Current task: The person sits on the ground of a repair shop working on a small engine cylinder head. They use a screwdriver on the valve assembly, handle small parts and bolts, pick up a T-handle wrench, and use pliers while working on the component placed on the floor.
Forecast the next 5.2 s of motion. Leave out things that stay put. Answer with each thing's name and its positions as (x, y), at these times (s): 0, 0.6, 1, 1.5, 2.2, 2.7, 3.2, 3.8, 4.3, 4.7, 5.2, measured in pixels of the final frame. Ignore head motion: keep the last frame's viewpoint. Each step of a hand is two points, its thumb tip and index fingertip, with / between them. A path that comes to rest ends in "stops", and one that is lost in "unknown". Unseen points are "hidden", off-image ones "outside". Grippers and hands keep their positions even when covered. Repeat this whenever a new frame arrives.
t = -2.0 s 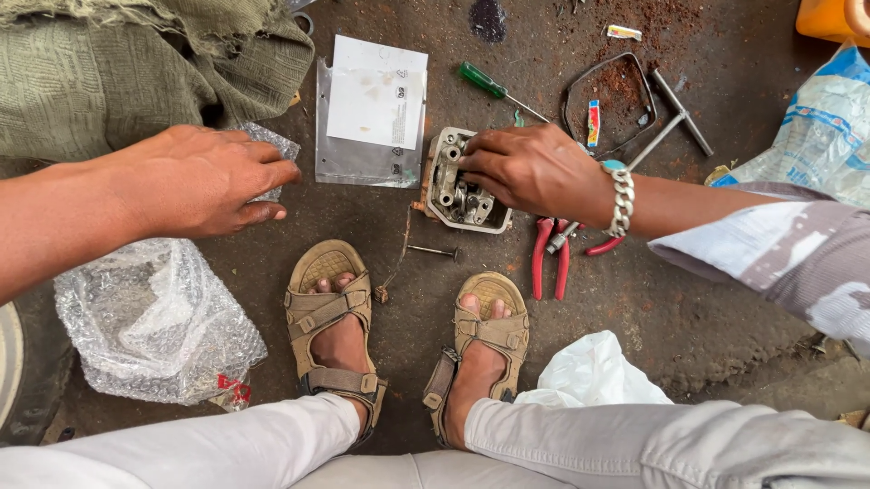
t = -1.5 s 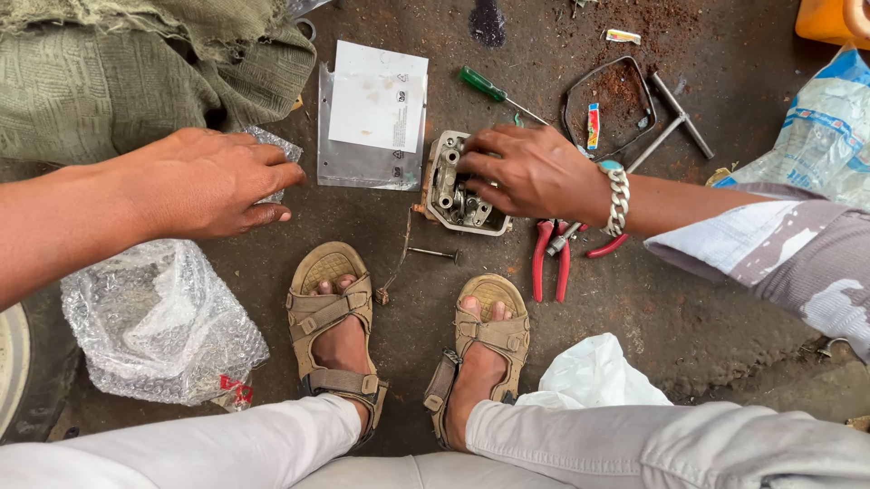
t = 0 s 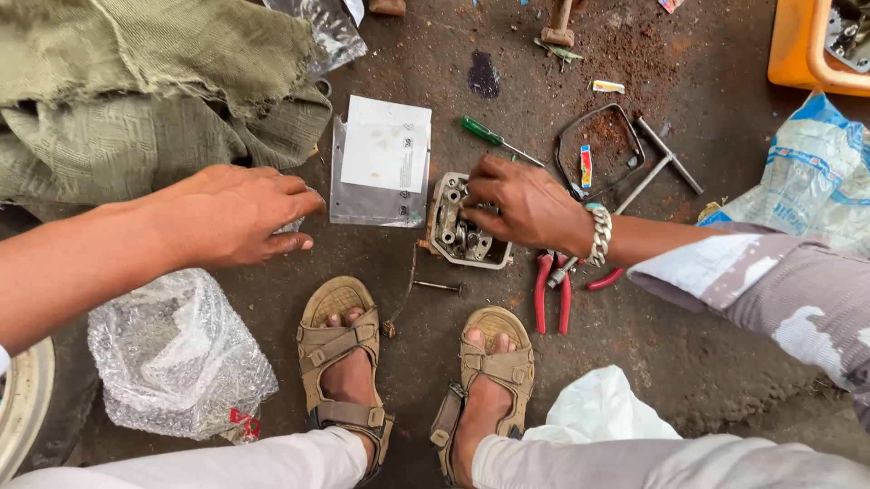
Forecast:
right hand: (468, 218)/(471, 199) (466, 221)/(469, 202) (465, 224)/(474, 197) (464, 219)/(478, 202) (468, 223)/(468, 203) (468, 227)/(478, 209) (464, 226)/(474, 203) (470, 224)/(470, 207) (469, 218)/(475, 199) (480, 257)/(475, 241) (475, 255)/(483, 235)

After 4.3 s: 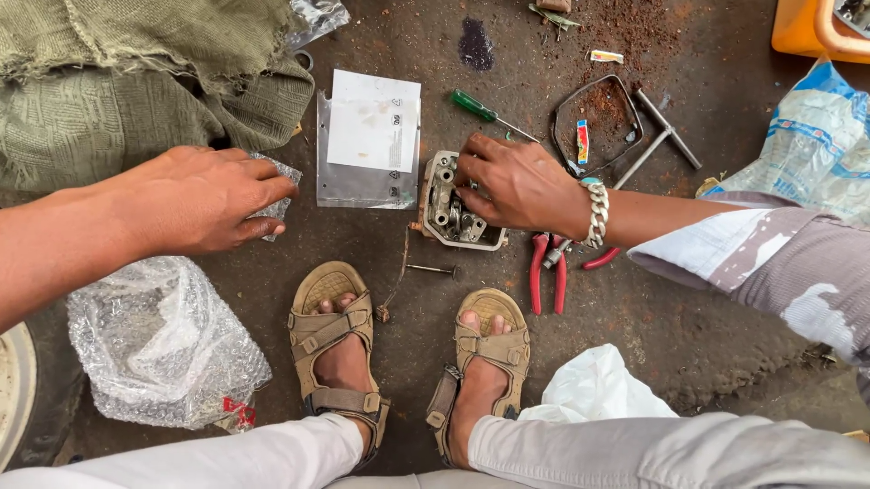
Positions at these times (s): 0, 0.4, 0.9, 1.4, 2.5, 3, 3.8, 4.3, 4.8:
left hand: (275, 230)/(291, 187) (276, 229)/(288, 188) (277, 230)/(291, 187) (280, 228)/(296, 184) (274, 217)/(286, 185) (269, 212)/(274, 183) (282, 214)/(291, 179) (308, 223)/(324, 183) (326, 214)/(340, 172)
right hand: (462, 195)/(469, 173) (475, 235)/(469, 219) (469, 233)/(477, 213) (472, 232)/(474, 209) (493, 221)/(490, 196) (495, 227)/(497, 210) (505, 227)/(511, 211) (534, 188)/(535, 153) (571, 228)/(573, 196)

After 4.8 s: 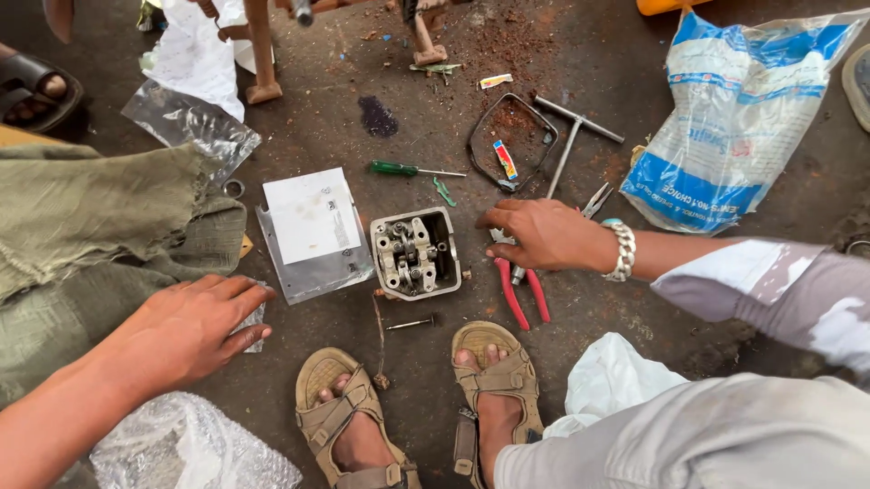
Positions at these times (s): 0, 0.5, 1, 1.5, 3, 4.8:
steel T-handle socket wrench: (559, 171) (559, 171) (559, 171) (559, 171) (583, 181) hidden
left hand: (262, 333)/(267, 289) (347, 291)/(358, 247) (406, 300)/(386, 207) (415, 298)/(390, 206) (427, 307)/(403, 215) (427, 266)/(391, 209)
right hand: (490, 255)/(483, 225) (603, 206)/(612, 186) (666, 155)/(694, 139) (526, 166)/(559, 158) (807, 74)/(727, 114) unknown

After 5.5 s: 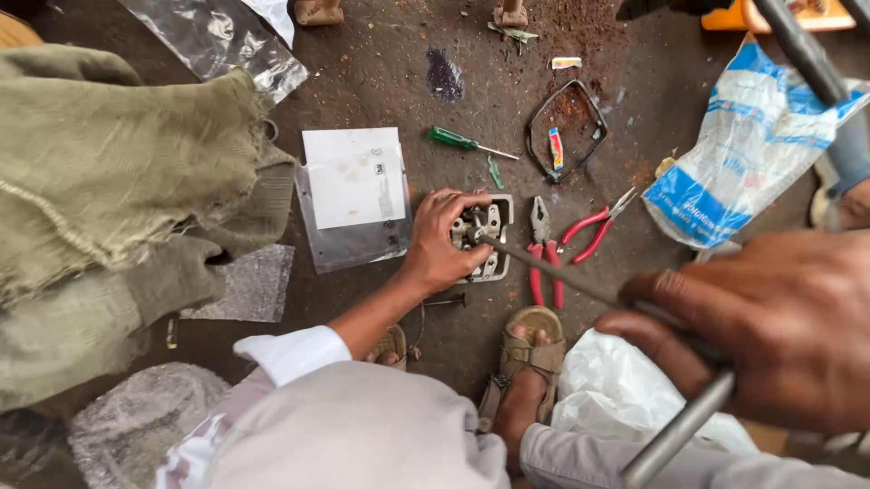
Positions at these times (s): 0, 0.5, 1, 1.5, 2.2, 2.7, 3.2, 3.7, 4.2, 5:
steel T-handle socket wrench: (598, 293) (587, 293) (600, 299) (617, 328) (610, 331) (601, 351) (611, 355) (616, 356) (611, 347) (602, 320)
left hand: (488, 245)/(478, 197) (497, 237)/(474, 213) (493, 247)/(480, 211) (469, 201)/(475, 216) (448, 186)/(474, 217) (447, 184)/(475, 214) (458, 188)/(480, 212) (458, 187)/(481, 214) (456, 184)/(479, 212) (451, 187)/(478, 213)
right hand: (614, 355)/(629, 305) (640, 289)/(657, 296) (635, 363)/(643, 294) (719, 402)/(658, 336) (738, 376)/(649, 348) (642, 459)/(650, 427) (699, 375)/(700, 351) (718, 443)/(665, 366) (739, 424)/(660, 360) (678, 386)/(668, 314)

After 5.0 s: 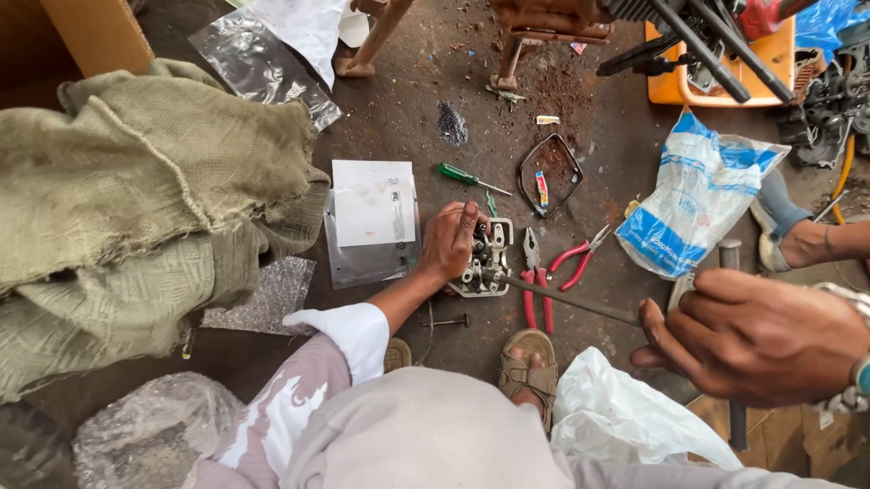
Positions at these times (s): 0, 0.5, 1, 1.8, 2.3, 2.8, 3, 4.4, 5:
metal engine cylinder head: (478, 257) (479, 254) (482, 250) (486, 262) (481, 263) (476, 275) (484, 270) (489, 286) (486, 264)
steel T-handle socket wrench: (605, 311) (607, 313) (612, 319) (618, 311) (612, 299) (630, 296) (629, 296) (574, 295) (602, 295)
left hand: (470, 206)/(484, 234) (479, 215)/(481, 236) (473, 209)/(486, 233) (483, 225)/(489, 230) (500, 298)/(458, 231) (460, 296)/(485, 230) (473, 293)/(498, 233) (487, 309)/(475, 249) (470, 258)/(471, 247)
right hand: (671, 360)/(659, 301) (678, 350)/(663, 305) (681, 353)/(670, 317) (726, 348)/(668, 296) (710, 336)/(665, 296) (731, 331)/(672, 287) (746, 338)/(694, 297) (635, 293)/(638, 291) unknown

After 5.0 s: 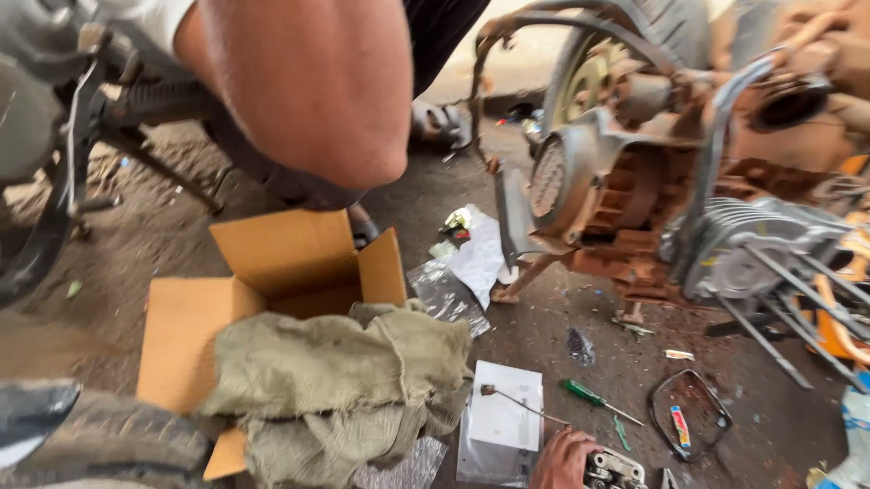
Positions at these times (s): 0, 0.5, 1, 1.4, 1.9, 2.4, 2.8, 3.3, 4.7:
metal engine cylinder head: (612, 473) (610, 457) (591, 446) (593, 448) (592, 442) (590, 448) (593, 448) (592, 442) (601, 444)
steel T-handle socket wrench: outside outside (714, 456) (708, 459) (711, 448) (691, 484) (680, 463) (675, 457) (730, 462)
left hand: (593, 462)/(593, 451) (615, 486)/(595, 415) (606, 476)/(587, 412) (607, 477)/(587, 415) (607, 472)/(587, 412) (609, 478)/(586, 409) (609, 478)/(587, 411) (611, 473)/(584, 407) (618, 474)/(591, 408)

